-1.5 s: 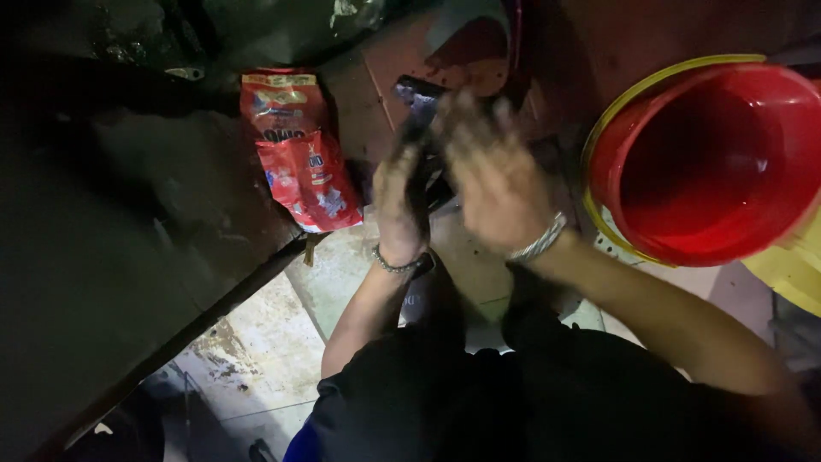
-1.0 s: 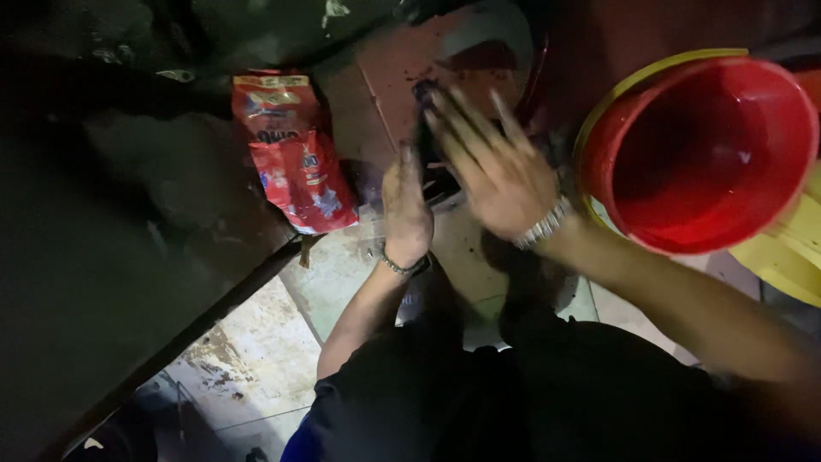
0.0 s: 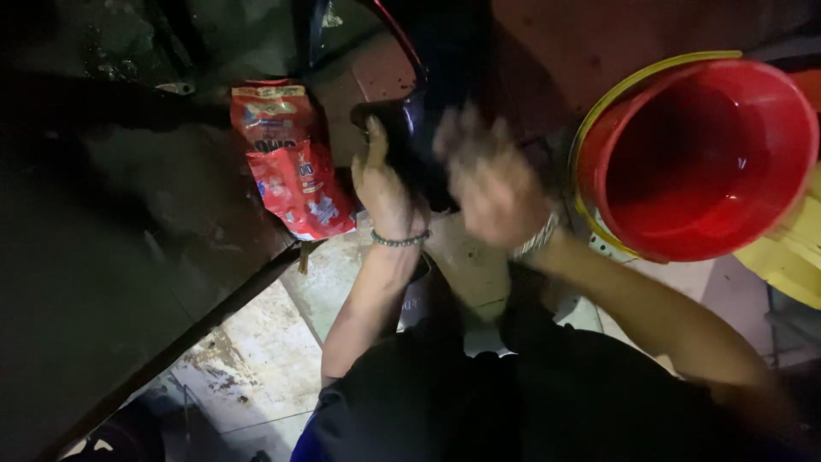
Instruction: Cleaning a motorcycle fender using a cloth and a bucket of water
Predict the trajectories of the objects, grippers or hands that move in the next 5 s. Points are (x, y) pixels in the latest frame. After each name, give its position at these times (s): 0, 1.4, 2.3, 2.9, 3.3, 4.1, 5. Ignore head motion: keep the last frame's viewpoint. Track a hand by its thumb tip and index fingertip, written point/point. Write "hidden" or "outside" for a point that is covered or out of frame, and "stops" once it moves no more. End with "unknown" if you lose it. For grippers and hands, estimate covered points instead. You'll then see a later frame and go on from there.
glossy black motorcycle fender: (440, 90) (449, 136) (459, 143) (442, 143) (419, 100) hidden hidden
small dark gray scrubbing cloth: hidden (439, 118) (439, 75) (418, 101) hidden hidden hidden
left hand: (387, 136)/(380, 123) (453, 217)/(438, 149) (426, 201)/(420, 204) (422, 190)/(417, 196) (394, 174)/(381, 135) unknown
right hand: (454, 171)/(442, 134) (483, 162)/(451, 126) (467, 137)/(443, 83) (455, 156)/(424, 106) (447, 140)/(419, 60) unknown

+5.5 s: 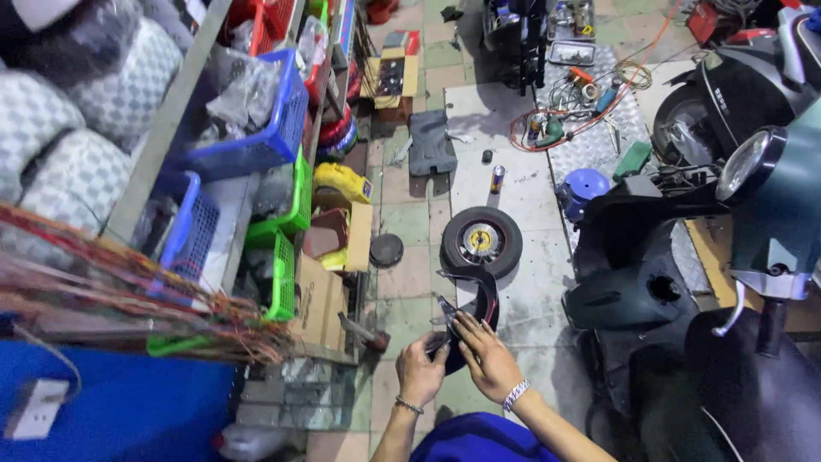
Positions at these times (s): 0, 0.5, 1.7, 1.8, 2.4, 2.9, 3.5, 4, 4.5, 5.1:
glossy black motorcycle fender: (478, 309) (465, 292) (520, 268) (518, 263) (510, 257) (508, 260) (479, 225) (462, 232) (459, 241) (461, 274)
small dark gray scrubbing cloth: (448, 311) (435, 295) (502, 270) (501, 265) (493, 259) hidden hidden (453, 248) (439, 252) hidden
left hand: (447, 346)/(447, 337) (432, 328)/(435, 320) (495, 298)/(490, 289) (496, 297)/(489, 287) (487, 294)/(483, 283) (492, 297)/(487, 274) (477, 288)/(467, 254) (445, 280)/(445, 260) (418, 284)/(444, 256) (430, 301)/(450, 298)
right hand: (460, 345)/(451, 320) (443, 326)/(438, 302) (509, 293)/(500, 272) (510, 291)/(500, 271) (500, 280)/(491, 259) (495, 284)/(481, 267) (492, 259)/(472, 243) (476, 269)/(457, 251) (465, 278)/(446, 255) (467, 271)/(450, 260)

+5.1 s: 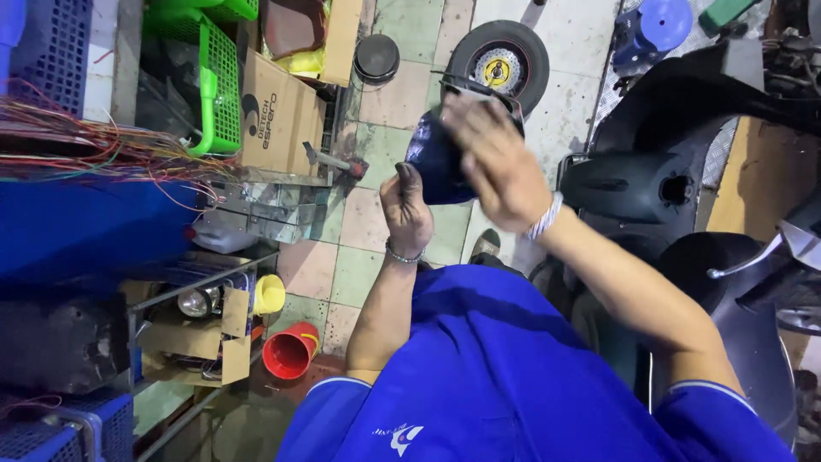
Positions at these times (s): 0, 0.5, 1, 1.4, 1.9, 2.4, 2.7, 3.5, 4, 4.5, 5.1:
glossy black motorcycle fender: (452, 148) (449, 159) (442, 169) (460, 145) (473, 148) (441, 124) (431, 121) (445, 119) (430, 118) (425, 111) (438, 123)
small dark gray scrubbing cloth: hidden hidden hidden (416, 155) (418, 175) (424, 185) (434, 168) (423, 188) hidden hidden hidden
left hand: (403, 176)/(430, 175) (407, 174)/(426, 204) (391, 183)/(412, 206) (390, 181)/(412, 191) (391, 178)/(419, 167) (395, 166)/(416, 158) (387, 168)/(406, 155) (378, 175)/(404, 168) (364, 185)/(381, 166) (360, 203)/(371, 183) (362, 229)/(360, 232)
right hand: (451, 183)/(432, 156) (449, 174)/(428, 131) (467, 165)/(450, 128) (436, 197)/(423, 161) (435, 215)/(413, 183) (442, 214)/(430, 183) (449, 208)/(436, 172) (437, 218)/(424, 181) (473, 170)/(481, 127) (487, 152)/(496, 112) (461, 194)/(513, 136)

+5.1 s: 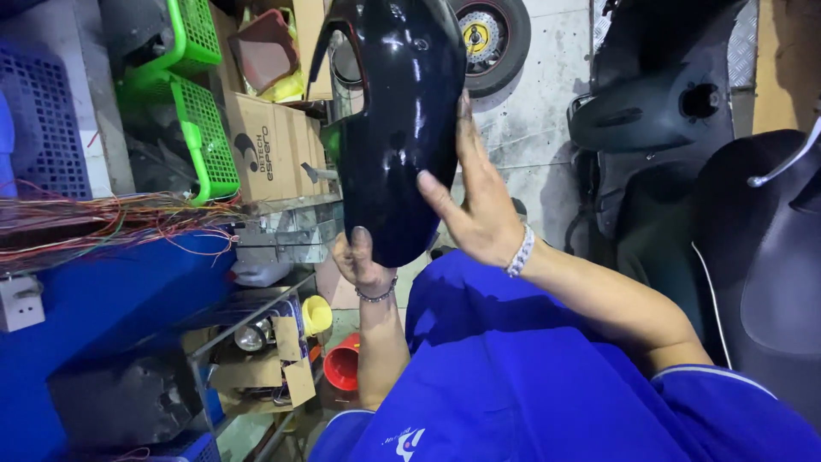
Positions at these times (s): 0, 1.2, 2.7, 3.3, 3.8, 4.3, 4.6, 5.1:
glossy black motorcycle fender: (404, 109) (403, 181) (341, 145) (323, 226) (298, 310) (289, 375) (282, 386) (280, 441)
small dark gray scrubbing cloth: hidden (472, 206) hidden (348, 307) (331, 375) (316, 433) (324, 423) hidden
left hand: (358, 234)/(358, 237) (299, 186)/(306, 170) (316, 211)/(335, 199) (363, 323)/(350, 307) (350, 386)/(331, 374) (333, 438)/(320, 429) (348, 442)/(336, 432) outside
right hand: (426, 174)/(464, 100) (476, 203)/(420, 115) (365, 210)/(380, 167) (336, 237)/(341, 213) (305, 311)/(306, 288) (284, 375)/(286, 353) (275, 385)/(278, 367) (251, 448)/(259, 418)

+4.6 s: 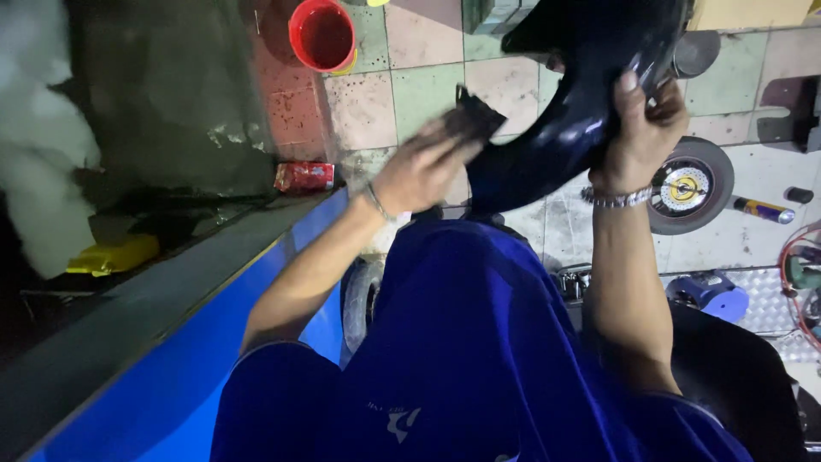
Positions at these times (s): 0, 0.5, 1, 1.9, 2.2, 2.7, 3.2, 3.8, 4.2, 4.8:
glossy black motorcycle fender: (593, 77) (484, 61) (420, 24) (341, 14) (283, 27) (243, 6) (244, 46) (289, 69) (307, 68) (330, 89)
small dark gray scrubbing cloth: (475, 119) hidden hidden hidden hidden (228, 59) (230, 85) (293, 106) (282, 71) (310, 83)
left hand: (439, 151)/(465, 139) (381, 133)/(381, 98) (368, 137)/(323, 99) (306, 141)/(265, 120) (286, 103)/(240, 87) (304, 47)/(254, 39) (292, 69)/(253, 68) (335, 95)/(307, 97) (310, 85)/(299, 78) (332, 91)/(324, 79)
right hand: (625, 78)/(628, 73) (521, 26)/(522, 18) (439, 30)/(439, 42) (344, 6)/(380, 5) (273, 7)/(299, 4) outside (231, 33)/(251, 41) (268, 46)/(288, 40) (338, 69)/(342, 61) (361, 98)/(360, 81)

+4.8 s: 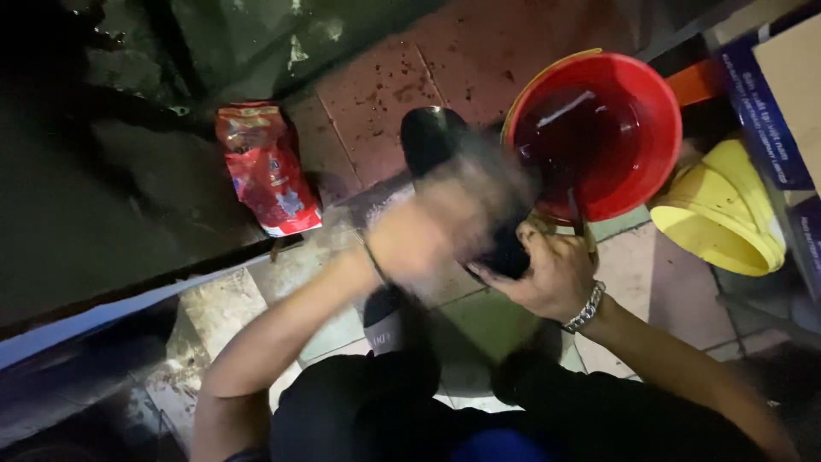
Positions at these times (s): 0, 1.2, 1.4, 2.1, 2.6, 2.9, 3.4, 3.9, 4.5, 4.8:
glossy black motorcycle fender: (481, 186) (731, 246) (726, 274) (737, 386) (601, 291) (632, 313) (562, 289) (544, 299) (580, 287) (564, 294)
small dark gray scrubbing cloth: (498, 167) (488, 133) (487, 139) (483, 163) (483, 163) hidden hidden hidden hidden hidden
red bucket with yellow handle: (594, 136) (594, 136) (593, 145) (565, 242) (559, 248) stops
left hand: (491, 228)/(521, 198) (504, 130)/(497, 125) (524, 155)/(528, 130) (504, 252)/(515, 222) (509, 297)/(543, 218) (547, 349)/(603, 246) (540, 305)/(541, 253) (484, 254)/(469, 258) (559, 253)/(550, 237) (525, 248)/(523, 261)
right hand: (488, 275)/(528, 258) (736, 310)/(767, 302) (744, 355)/(803, 306) (649, 375)/(685, 399) (512, 320)/(534, 323) (587, 413)/(645, 352) (557, 357)/(605, 269) (555, 357)/(632, 254) (568, 361)/(639, 273) (569, 365)/(651, 283)

